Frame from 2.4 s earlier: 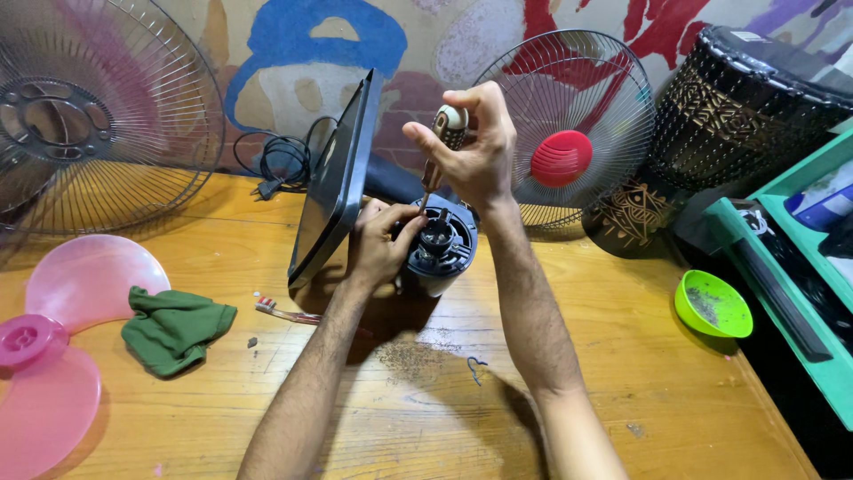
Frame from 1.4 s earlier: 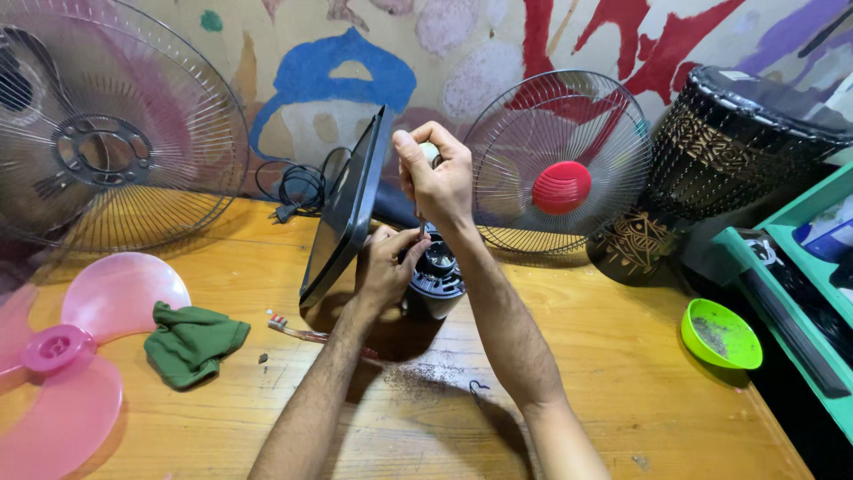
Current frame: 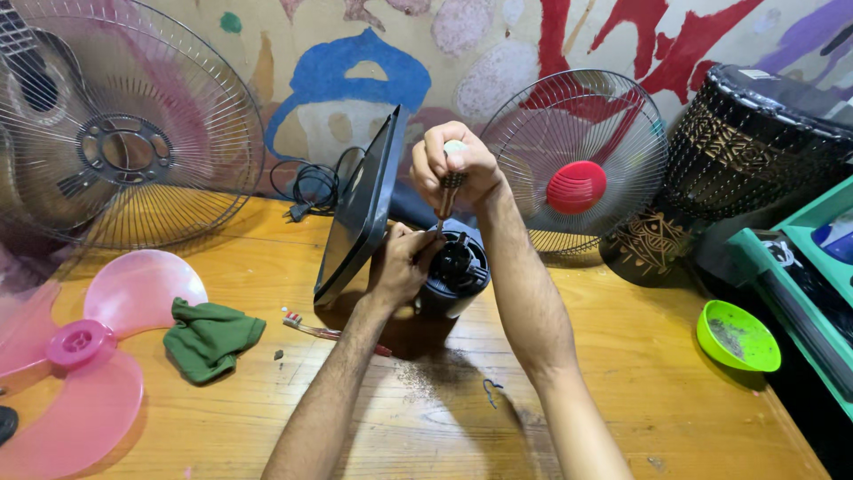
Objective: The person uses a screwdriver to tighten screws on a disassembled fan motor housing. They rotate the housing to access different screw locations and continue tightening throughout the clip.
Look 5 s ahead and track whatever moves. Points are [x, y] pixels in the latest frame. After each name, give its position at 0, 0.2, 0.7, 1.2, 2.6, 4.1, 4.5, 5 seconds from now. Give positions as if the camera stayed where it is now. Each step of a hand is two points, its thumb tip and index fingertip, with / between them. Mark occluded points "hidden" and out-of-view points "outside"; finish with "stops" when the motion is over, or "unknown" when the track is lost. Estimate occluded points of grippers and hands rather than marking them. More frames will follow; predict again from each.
screwdriver with black and white handle: [448, 191] [442, 188] [464, 165] [451, 184] [451, 192] [458, 188] [470, 194] [450, 192]
right hand: [452, 158]/[445, 169] [437, 155]/[439, 173] [443, 133]/[445, 155] [457, 150]/[453, 175] [462, 116]/[457, 152] [461, 130]/[459, 155] [489, 121]/[485, 154] [445, 121]/[448, 156]

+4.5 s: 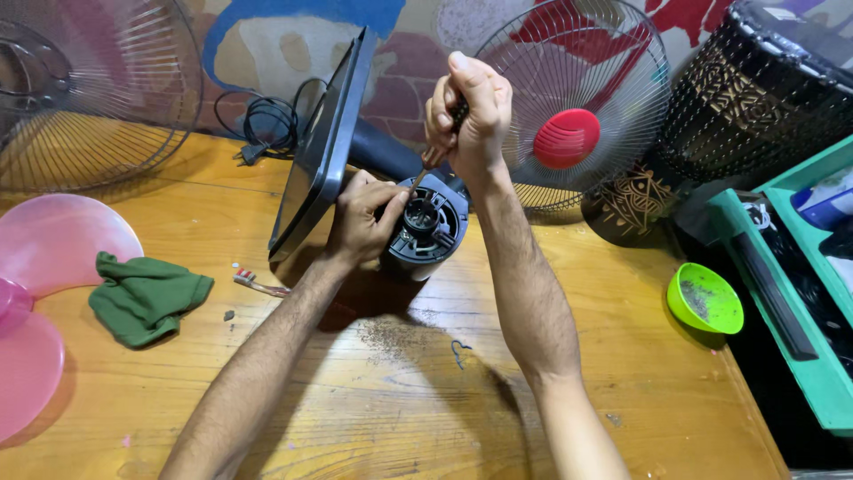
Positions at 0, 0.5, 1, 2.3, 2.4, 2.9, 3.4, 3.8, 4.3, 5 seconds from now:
screwdriver with black and white handle: [437, 147] [414, 143] [414, 135] [463, 164] [462, 163] [467, 161] [471, 158] [463, 166] [472, 180] [466, 167]
left hand: [403, 196]/[409, 191] [398, 190]/[410, 190] [400, 194]/[410, 175] [425, 229]/[418, 181] [424, 229]/[418, 184] [428, 227]/[421, 188] [428, 234]/[424, 190] [425, 227]/[426, 192] [440, 230]/[436, 209] [455, 226]/[443, 193]
right hand: [461, 56]/[456, 99] [408, 52]/[412, 99] [423, 21]/[414, 62] [484, 68]/[478, 108] [473, 75]/[472, 114] [484, 63]/[480, 94] [496, 59]/[489, 94] [490, 90]/[459, 122] [503, 112]/[487, 152] [493, 99]/[470, 86]

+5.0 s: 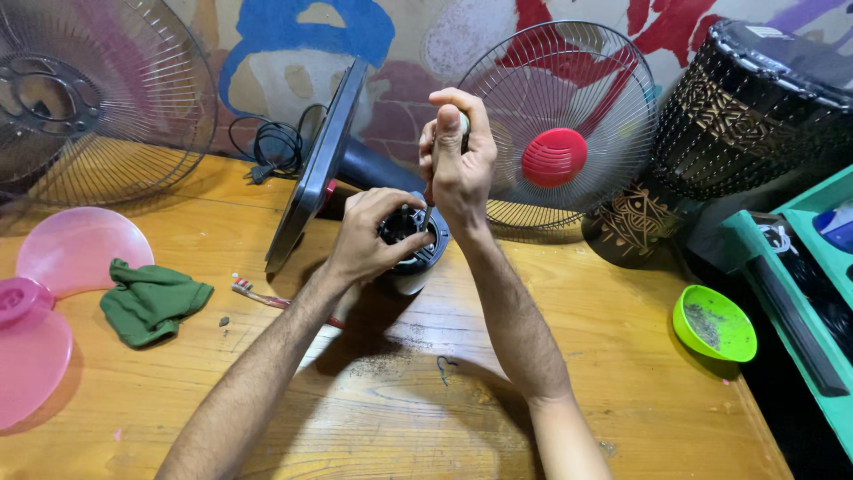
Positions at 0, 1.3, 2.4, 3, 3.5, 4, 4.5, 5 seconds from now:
screwdriver with black and white handle: [433, 180] [420, 175] [425, 186] [423, 184] [465, 169] [519, 252] hidden hidden
left hand: [431, 239]/[420, 207] [419, 204]/[426, 193] [434, 220]/[427, 223] [434, 218]/[424, 215] [443, 224]/[435, 204] [437, 234]/[426, 207] [414, 261]/[402, 234] [411, 284]/[399, 259]
right hand: [453, 115]/[436, 105] [416, 153]/[402, 119] [414, 134]/[430, 161] [416, 111]/[426, 150] [484, 68]/[476, 108] [496, 242]/[498, 210] [477, 283]/[480, 262] [464, 284]/[466, 270]

